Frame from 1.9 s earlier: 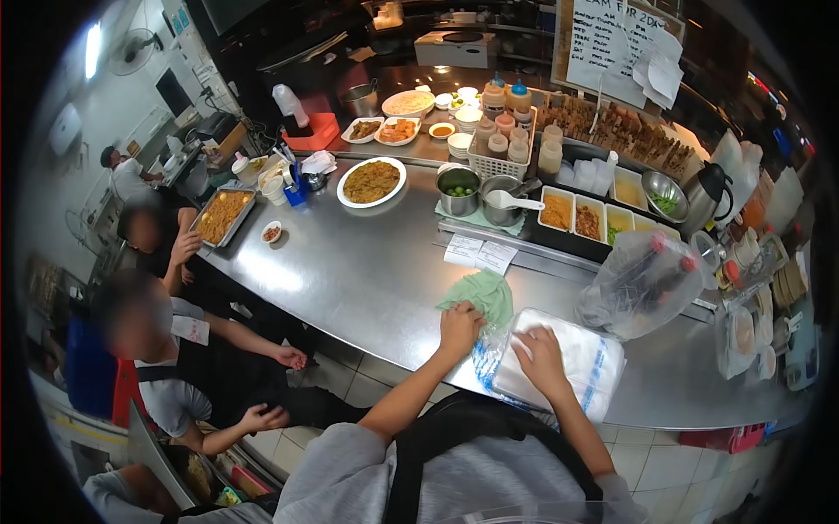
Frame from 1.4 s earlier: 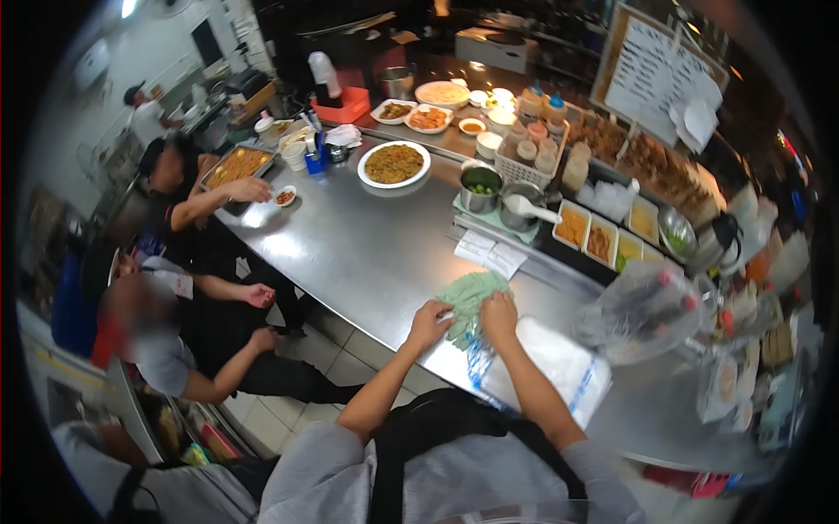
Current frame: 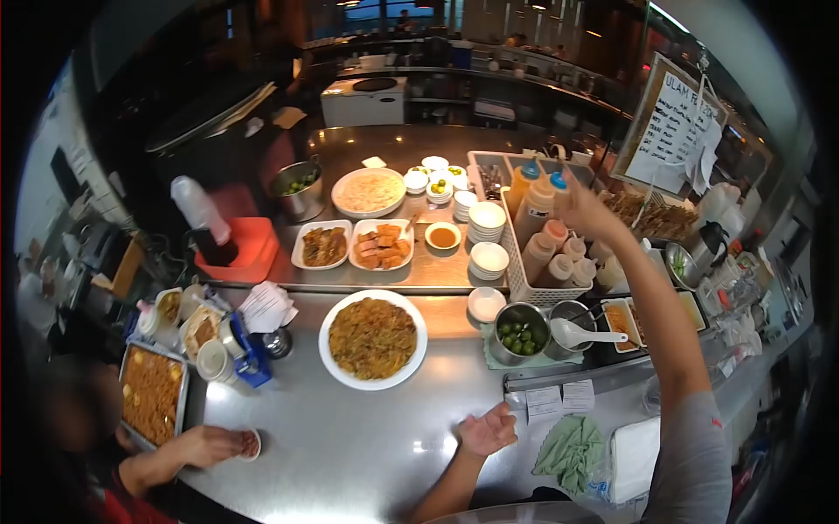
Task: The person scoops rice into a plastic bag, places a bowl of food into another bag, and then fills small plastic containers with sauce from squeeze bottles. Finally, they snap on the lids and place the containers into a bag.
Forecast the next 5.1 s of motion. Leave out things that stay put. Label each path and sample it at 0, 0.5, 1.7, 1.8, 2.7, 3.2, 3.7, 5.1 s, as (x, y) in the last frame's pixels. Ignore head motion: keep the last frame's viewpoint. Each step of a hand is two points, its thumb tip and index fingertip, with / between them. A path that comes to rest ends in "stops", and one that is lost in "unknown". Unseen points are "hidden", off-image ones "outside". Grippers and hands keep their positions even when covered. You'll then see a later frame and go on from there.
left hand: (466, 416)/(505, 411) (471, 422)/(531, 407) (477, 425)/(535, 404) (475, 426)/(532, 403) (491, 430)/(538, 409) (508, 426)/(544, 404) (497, 426)/(533, 400) outside
right hand: (559, 211)/(562, 179) (550, 161)/(560, 160) (340, 173)/(325, 119) (324, 158)/(310, 102) (406, 520)/(355, 500) (433, 518)/(378, 496) (432, 477)/(387, 468) (617, 493)/(610, 493)

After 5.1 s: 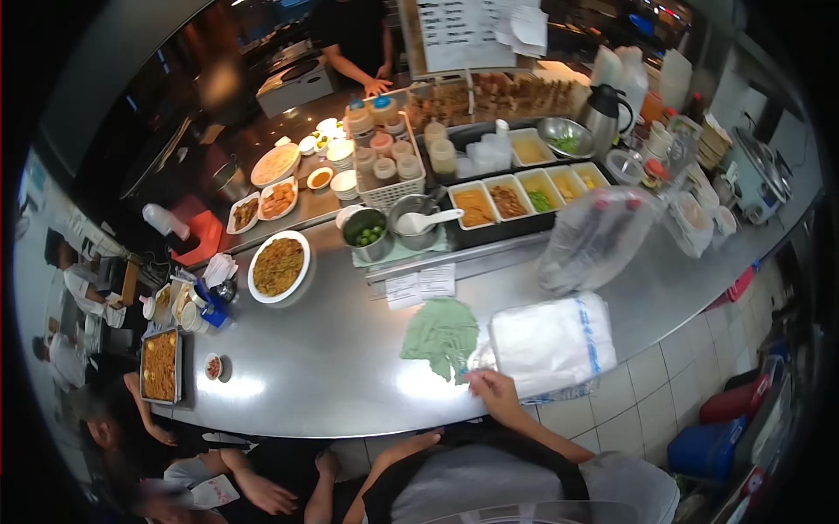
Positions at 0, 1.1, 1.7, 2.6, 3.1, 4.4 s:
squeeze bottle of dark sauce: hidden hidden hidden (334, 106) (302, 280) (328, 320)
left hand: (340, 450)/(337, 444) (361, 463)/(355, 460) (269, 248)/(262, 229) (345, 129)/(346, 124) (335, 306)/(321, 292) (401, 385)/(406, 382)
right hand: (474, 380)/(467, 378) (516, 339)/(519, 318) (467, 185)/(470, 168) (503, 159)/(494, 139) (502, 154)/(492, 133) (397, 374)/(398, 359)

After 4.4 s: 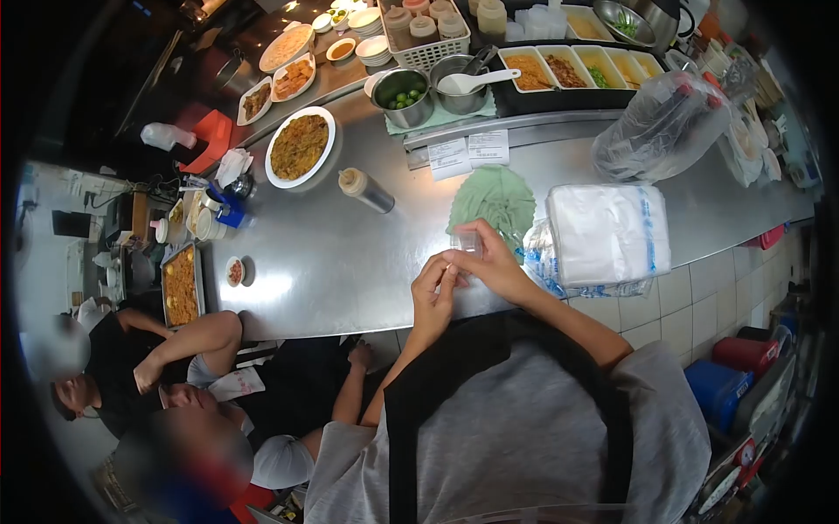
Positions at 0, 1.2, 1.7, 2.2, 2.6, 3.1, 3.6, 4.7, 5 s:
squeeze bottle of dark sauce: (366, 190) (347, 149) (447, 174) (446, 172) (452, 171) (454, 171) (473, 183) (458, 148) (460, 141)
small clear plastic sauce cup: (468, 244) (348, 251) (422, 192) (423, 195) (426, 195) (421, 189) (383, 200) stops
small clear plastic sauce cup: (468, 238) (406, 228) (406, 228) (406, 228) (406, 228) (406, 228) (406, 228) (426, 209) (426, 203)
left hand: (457, 266)/(463, 262) (359, 252)/(331, 243) (437, 206)/(407, 173) (439, 205)/(405, 175) (440, 204)/(406, 176) (436, 199)/(400, 172) (397, 202)/(366, 185) (447, 217)/(412, 186) (445, 211)/(409, 179)
right hand: (453, 253)/(453, 234) (356, 177)/(336, 137) (470, 186)/(436, 171) (467, 190)/(436, 171) (472, 192)/(443, 169) (462, 194)/(434, 166) (461, 200)/(469, 156) (450, 174)/(437, 179) (449, 167)/(438, 171)

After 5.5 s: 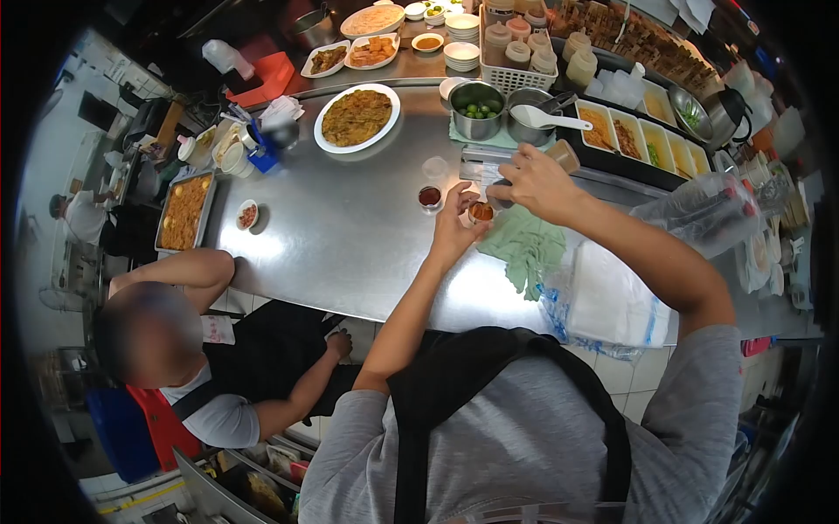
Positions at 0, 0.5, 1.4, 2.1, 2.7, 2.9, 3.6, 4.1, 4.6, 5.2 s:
squeeze bottle of dark sauce: (535, 176) (548, 182) (598, 197) stops
small clear plastic sauce cup: (480, 212) (485, 212) (463, 241) (463, 261) (476, 259) (472, 259) (459, 258) stops
small clear plastic lid: (435, 168) (435, 168) (435, 168) (435, 168) (435, 168) (435, 168) (435, 168) (435, 168) (438, 197) (438, 202)
left hand: (493, 226)/(470, 183) (496, 226)/(474, 183) (471, 256)/(458, 218) (468, 276)/(455, 244) (467, 280)/(467, 257) (456, 266)/(462, 257) (467, 268)/(457, 245) (442, 200)/(405, 183) (445, 209)/(423, 189) (426, 201)/(429, 193)
right hand: (516, 191)/(497, 192) (535, 192)/(510, 193) (587, 199)/(616, 182) (460, 250)/(461, 250) (466, 254)/(471, 245) (466, 254)/(472, 245) (459, 254)/(467, 250) (462, 152)/(450, 169) (434, 197)/(437, 191) (436, 201)/(441, 198)

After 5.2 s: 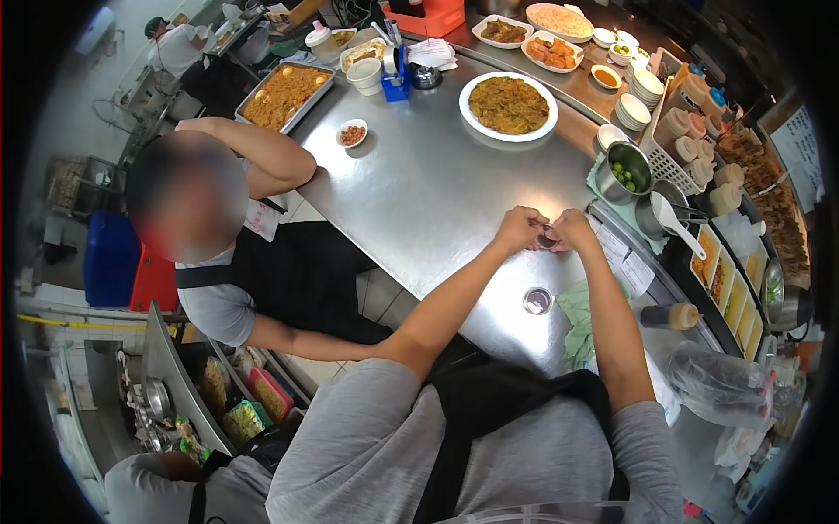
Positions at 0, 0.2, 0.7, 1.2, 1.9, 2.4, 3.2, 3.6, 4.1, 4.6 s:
left hand: (539, 230)/(546, 223) (545, 235)/(549, 220) (542, 236)/(532, 212) (347, 145)/(342, 137) (347, 131)/(348, 128) (344, 132)/(344, 130) outside (490, 317)/(502, 305) (426, 317)/(423, 310) outside
right hand: (547, 234)/(552, 234) (547, 231)/(553, 231) (690, 374)/(702, 362) unknown

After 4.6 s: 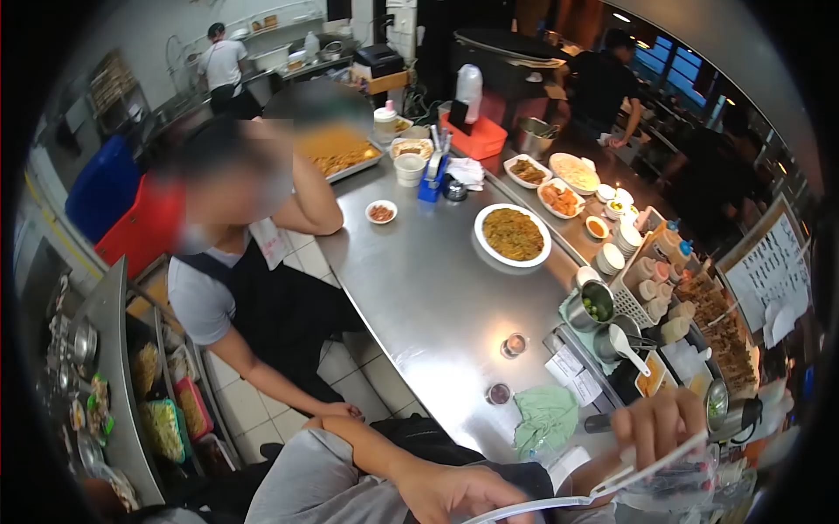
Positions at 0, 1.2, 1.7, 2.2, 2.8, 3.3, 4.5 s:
left hand: outside (426, 484)/(437, 487) outside outside (529, 517)/(585, 509) (570, 447)/(613, 422) (574, 327)/(578, 334)

